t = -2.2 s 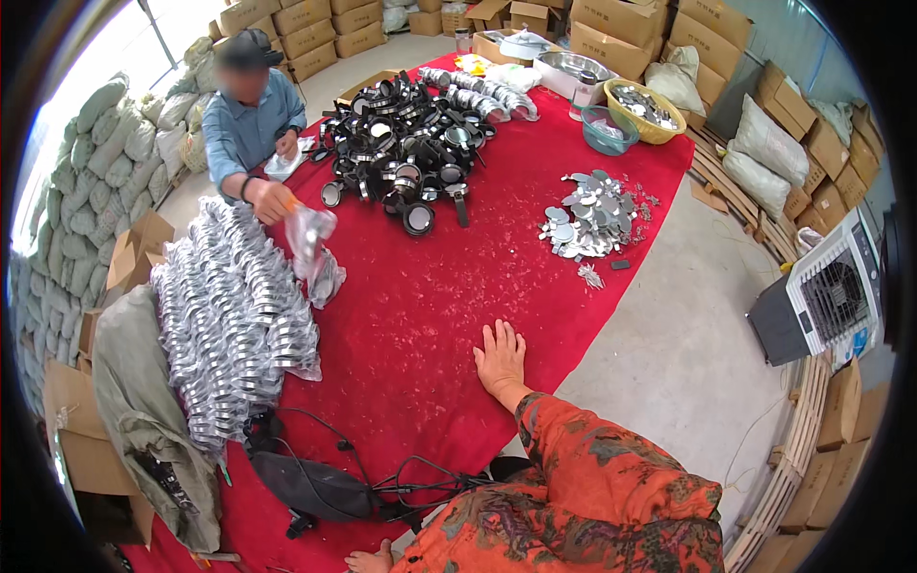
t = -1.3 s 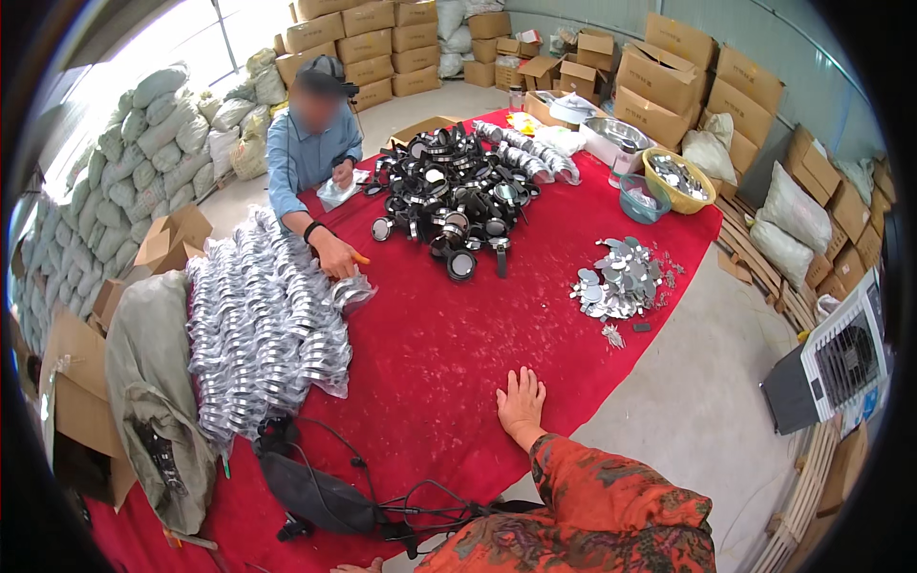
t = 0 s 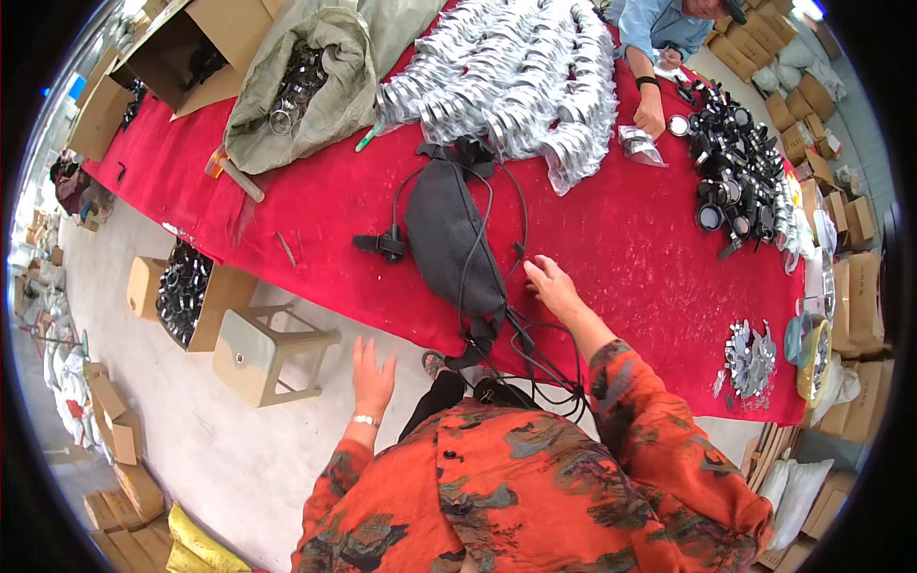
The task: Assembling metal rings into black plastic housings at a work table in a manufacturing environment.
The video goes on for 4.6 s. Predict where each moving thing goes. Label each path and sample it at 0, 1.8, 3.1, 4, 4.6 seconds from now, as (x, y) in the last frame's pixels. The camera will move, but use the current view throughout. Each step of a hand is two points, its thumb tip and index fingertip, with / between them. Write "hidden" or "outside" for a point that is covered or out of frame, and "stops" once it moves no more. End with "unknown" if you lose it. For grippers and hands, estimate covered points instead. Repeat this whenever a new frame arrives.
black waist bag with cables: (453, 246) (453, 246) (351, 436) (463, 451) (565, 512)
left hand: (394, 361)/(371, 339) (440, 500)/(449, 500) (491, 521)/(495, 521) (366, 463)/(369, 463) (415, 424)/(406, 418)
right hand: (527, 263)/(535, 256) (480, 209)/(480, 203) (370, 443)/(382, 425) (495, 496)/(511, 485) (562, 558)/(566, 551)

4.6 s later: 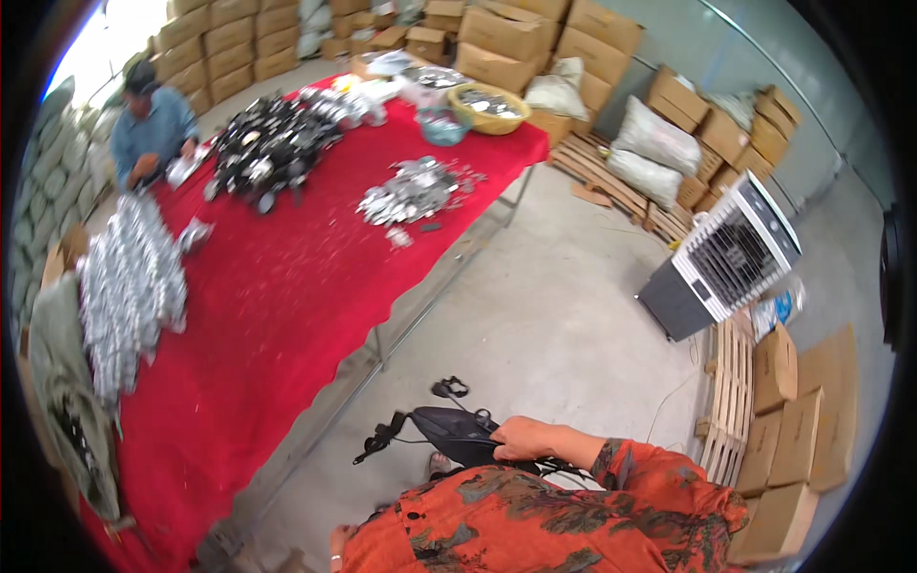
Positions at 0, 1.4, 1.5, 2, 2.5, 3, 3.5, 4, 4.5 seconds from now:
black waist bag with cables: (461, 434) (617, 309) (619, 306) (636, 236) (616, 184) (578, 152) (540, 106) (505, 83) (487, 75)
left hand: (360, 519)/(356, 524) (512, 258)/(502, 259) (519, 251)/(509, 252) (570, 184)/(564, 189) (564, 147)/(560, 149) (555, 156)/(555, 161) (503, 91)/(499, 95) (457, 123)/(457, 127) (403, 66)/(402, 69)
right hand: (504, 455)/(509, 447) (625, 306)/(628, 319) (627, 302)/(631, 314) (650, 236)/(652, 242) (636, 182)/(635, 186) (598, 152)/(596, 154) (551, 102)/(553, 106) (513, 78)/(515, 82) (491, 68)/(496, 71)

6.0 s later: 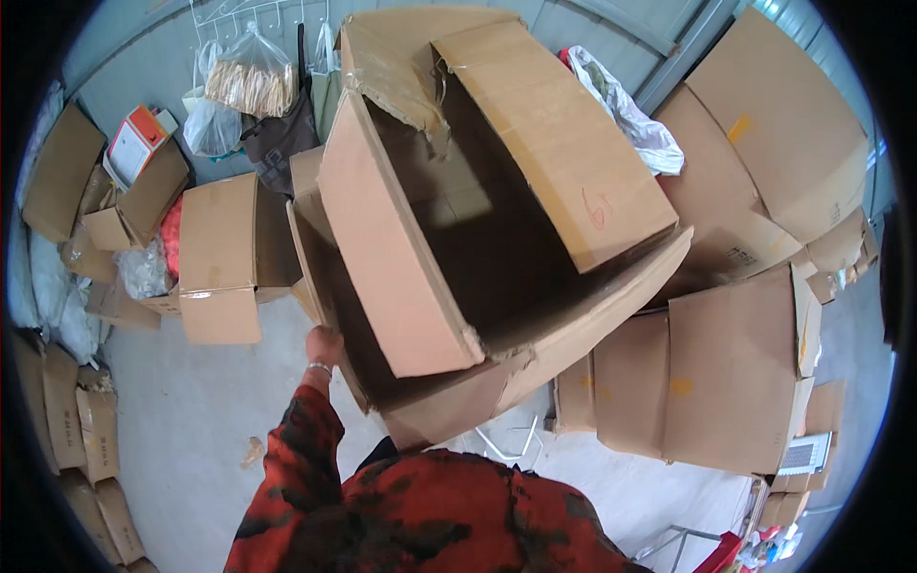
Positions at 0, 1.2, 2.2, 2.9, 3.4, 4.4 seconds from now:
black waist bag with cables: hidden hidden (524, 513) (510, 545) outside outside
large empty cardboard box: (444, 380) (346, 497) (249, 535) (265, 516) outside (570, 567)
smaller cardboard box with torn tape: (480, 201) (374, 287) stops
left hand: (336, 326)/(328, 330) (150, 423)/(145, 422) (185, 530)/(186, 532) (171, 491)/(170, 489) (214, 524)/(212, 515) (597, 568)/(597, 561)

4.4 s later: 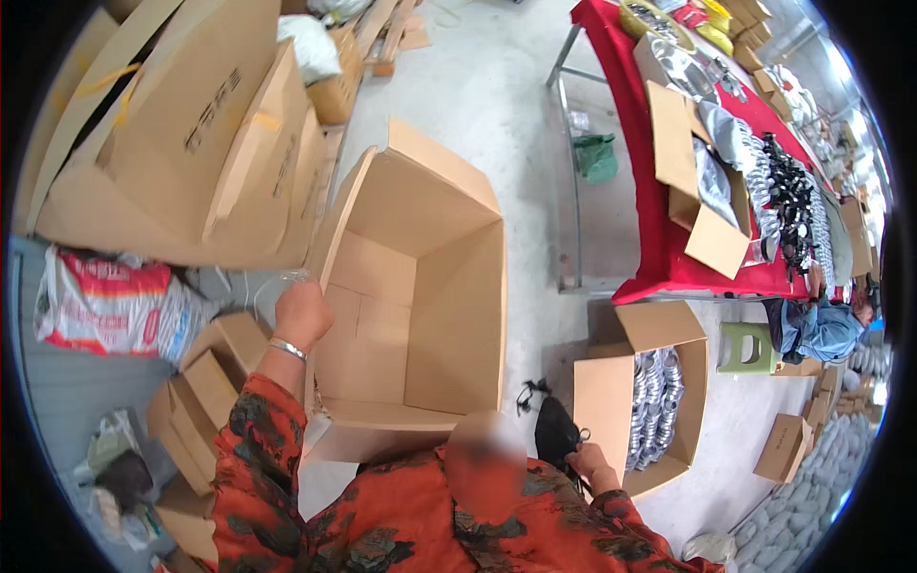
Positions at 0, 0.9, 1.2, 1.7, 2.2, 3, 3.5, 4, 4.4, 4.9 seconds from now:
black waist bag with cables: (556, 431) (559, 133) (561, 65) (548, 22) (587, 7) (662, 24) (717, 44) (750, 73) (790, 88) (817, 118)
large empty cardboard box: (408, 301) (433, 46) outside outside outside outside (670, 12) (699, 30) (722, 56) (748, 72)
left hand: (314, 300)/(311, 296) (362, 2)/(359, 3) outside outside outside outside outside (705, 13)/(701, 13) (728, 39)/(725, 38) (750, 59)/(749, 58)
right hand: (567, 457)/(574, 457) (563, 166)/(568, 177) (568, 85)/(572, 95) (549, 41)/(550, 49) (574, 15)/(575, 23) (656, 30)/(654, 36) (711, 49)/(711, 53) (747, 78)/(746, 83) (788, 96)/(788, 100) (814, 125)/(814, 127)

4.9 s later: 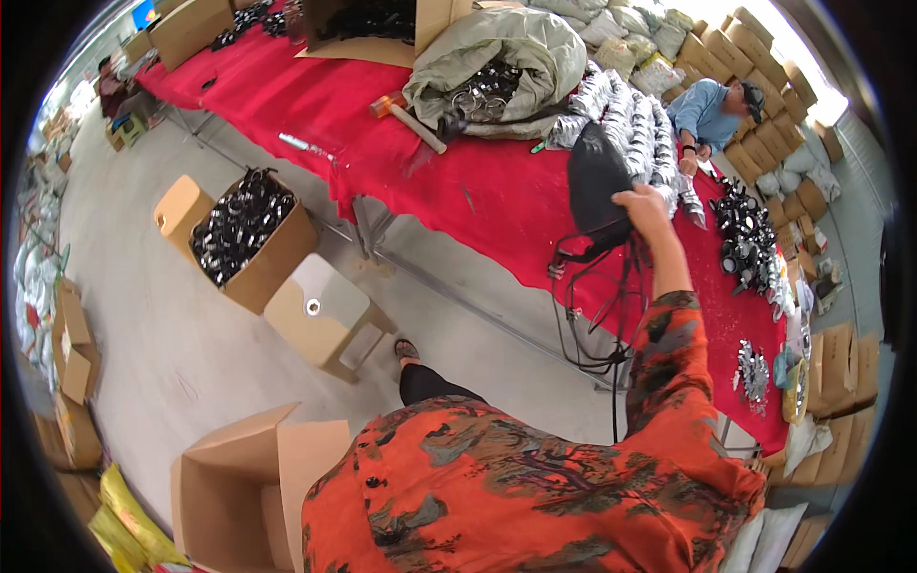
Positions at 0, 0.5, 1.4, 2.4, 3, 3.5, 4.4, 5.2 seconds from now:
black waist bag with cables: (599, 183) (546, 177) (528, 178) stops
large empty cardboard box: (255, 494) (230, 459) (221, 431) (224, 392) (224, 392) (224, 392) (227, 416) (162, 193)
cardboard box full of black ringed housings: (251, 236) (251, 236) (251, 236) (242, 234) (234, 236) (204, 295) (167, 323) (167, 323)
left hand: (244, 531)/(241, 532) (212, 537)/(208, 538) (213, 494)/(215, 497) (229, 305)/(233, 311) (235, 309)/(237, 309) (213, 392)/(216, 391) (278, 434)/(277, 441) (175, 275)/(168, 268)
right hand: (625, 198)/(630, 202) (560, 176)/(567, 178) (352, 226)/(365, 223) (311, 207)/(315, 202) (315, 218)/(311, 214) (256, 285)/(259, 271) (292, 293)/(296, 292) (316, 232)/(313, 227)

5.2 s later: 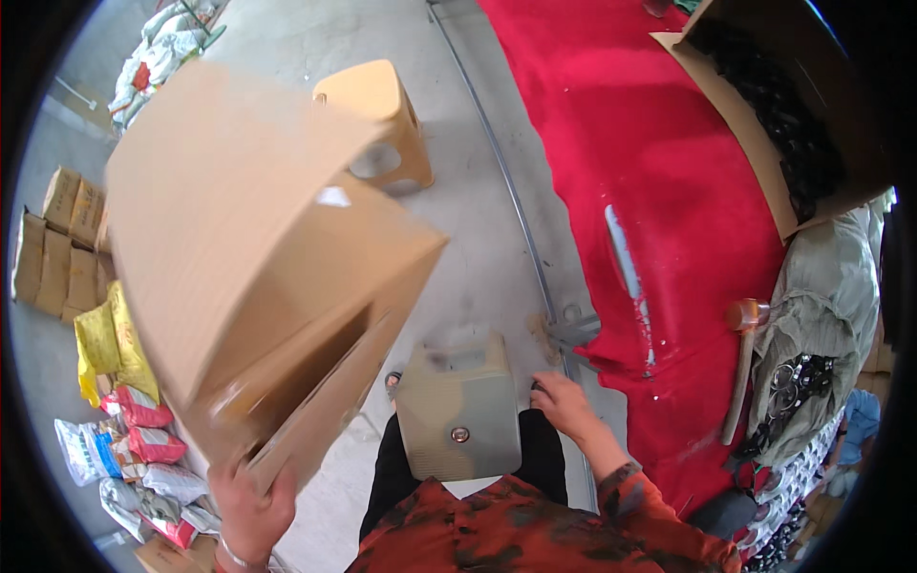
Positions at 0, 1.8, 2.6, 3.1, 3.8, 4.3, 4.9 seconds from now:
large empty cardboard box: (272, 272) (460, 216) (441, 222) (436, 208) stops
left hand: (283, 474)/(267, 448) (497, 280)/(498, 274) (489, 279)/(489, 279) (461, 393)/(457, 370) (633, 230)/(635, 191) (623, 243)/(624, 204) (639, 194)/(630, 163)
right hand: (531, 395)/(531, 378) (661, 377)/(679, 352) (669, 383)/(685, 360) (648, 375)/(668, 351) (636, 370)/(656, 342) (626, 380)/(642, 355) (837, 226)/(841, 233)

